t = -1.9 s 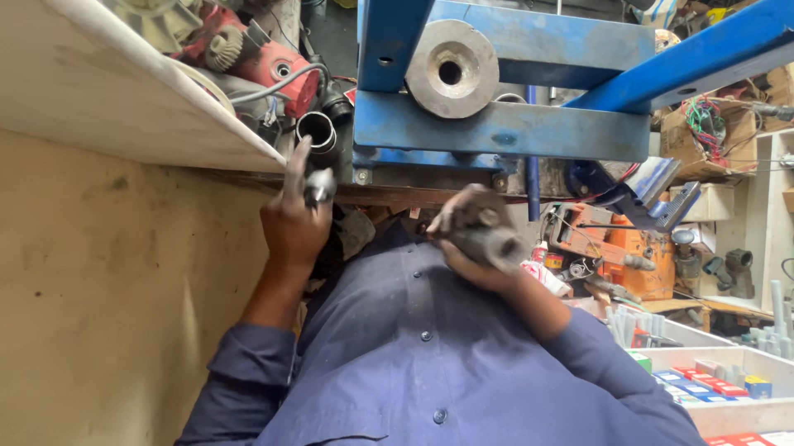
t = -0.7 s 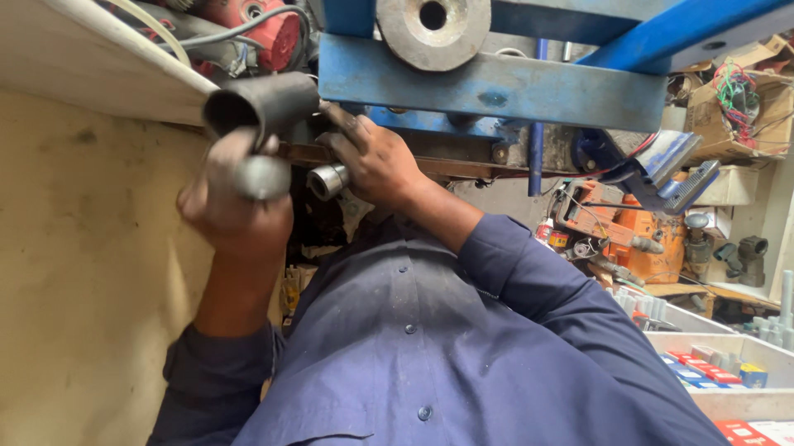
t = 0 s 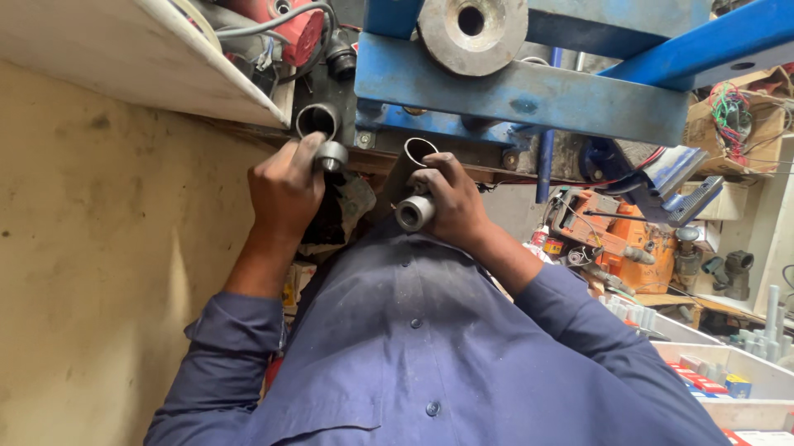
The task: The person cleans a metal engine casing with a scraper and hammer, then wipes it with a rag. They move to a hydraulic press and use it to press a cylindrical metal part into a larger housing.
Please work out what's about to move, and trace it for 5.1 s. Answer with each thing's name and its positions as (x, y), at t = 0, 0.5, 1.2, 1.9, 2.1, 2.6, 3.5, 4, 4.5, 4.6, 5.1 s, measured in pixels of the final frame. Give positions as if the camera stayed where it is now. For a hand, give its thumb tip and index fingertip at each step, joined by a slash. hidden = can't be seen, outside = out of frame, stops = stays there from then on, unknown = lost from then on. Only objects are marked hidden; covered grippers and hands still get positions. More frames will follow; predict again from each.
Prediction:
steel connecting rod: (329, 159) (328, 170) (295, 190) (270, 200) (271, 201) (266, 200) (305, 194) (406, 199) (554, 108) (558, 96) (554, 113)
thick-walled steel sleeve: (416, 212) (425, 214) (399, 180) (333, 129) (320, 109) (299, 69) (321, 88) stops
wide black pipe: (319, 121) (321, 104) (321, 104) (321, 104) (321, 104) (321, 104) (321, 104) (321, 104) hidden hidden hidden
thin-walled steel tube: (407, 171) (413, 173) (325, 208) (294, 217) (295, 220) (286, 219) (316, 214) (664, 261) outside outside outside
stepped steel shaft: (421, 188) (427, 187) (364, 180) (338, 234) (338, 235) (332, 234) hidden hidden hidden hidden hidden
left hand: (314, 155)/(319, 135) (343, 158)/(336, 122) (305, 194)/(342, 179) (292, 200)/(309, 178) (295, 206)/(314, 183) (292, 206)/(313, 182) (334, 205)/(341, 181) (404, 220)/(390, 174) (559, 120)/(525, 1) (572, 103)/(542, 18) (558, 133)/(541, 64)
right hand: (403, 209)/(413, 177) (412, 210)/(420, 181) (378, 217)/(361, 165) (332, 170)/(349, 152) (318, 137)/(332, 107) (288, 97)/(290, 54) (349, 243)/(352, 150) (513, 228)/(599, 165) (680, 51)/outside (692, 48)/outside (640, 65)/outside

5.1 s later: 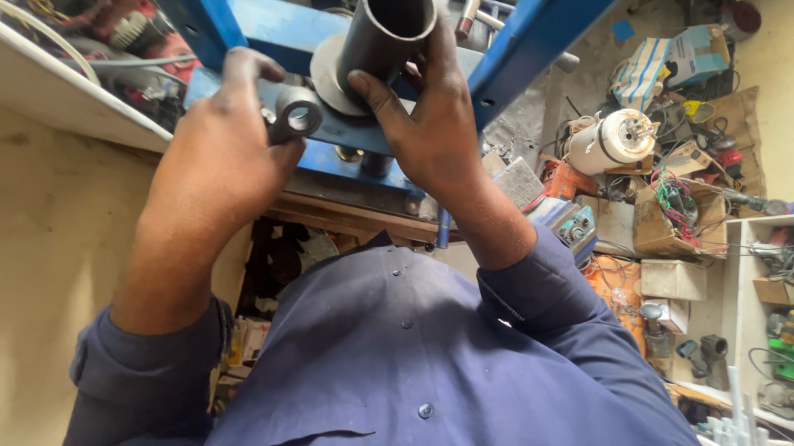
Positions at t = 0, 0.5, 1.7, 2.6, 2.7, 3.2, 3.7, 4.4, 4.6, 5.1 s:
steel connecting rod: (294, 118) (246, 101) (276, 104) (405, 39) (406, 39) (395, 34) (395, 33) (409, 30) stops
thin-walled steel tube: (385, 43) (280, 7) outside stops
left hand: (300, 133)/(272, 77) (250, 127)/(230, 91) (257, 115)/(259, 26) outside outside outside outside outside outside outside
right hand: (353, 83)/(403, 7) (308, 77)/outside (346, 190)/(341, 161) (445, 86)/(459, 65) (445, 87)/(460, 66) (439, 81)/(454, 49) (436, 71)/(456, 47) (453, 74)/(472, 56) (458, 77)/(473, 58) (453, 75)/(469, 52)

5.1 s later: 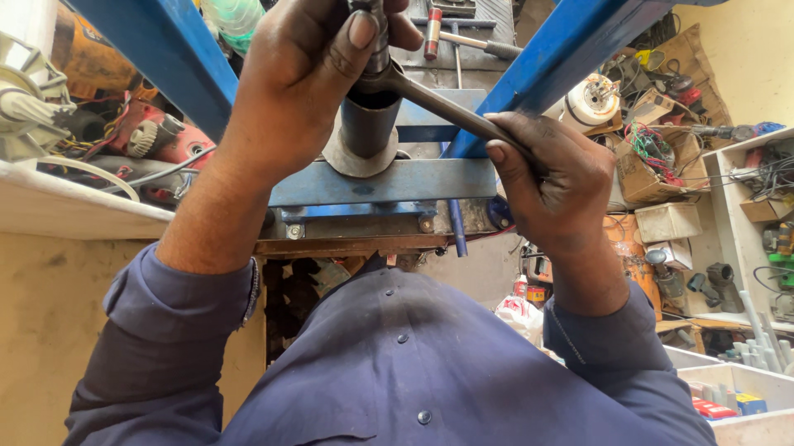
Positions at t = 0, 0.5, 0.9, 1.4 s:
left hand: (368, 23)/(388, 14) (372, 38)/(392, 22) (368, 44)/(383, 24) (372, 50)/(378, 41)

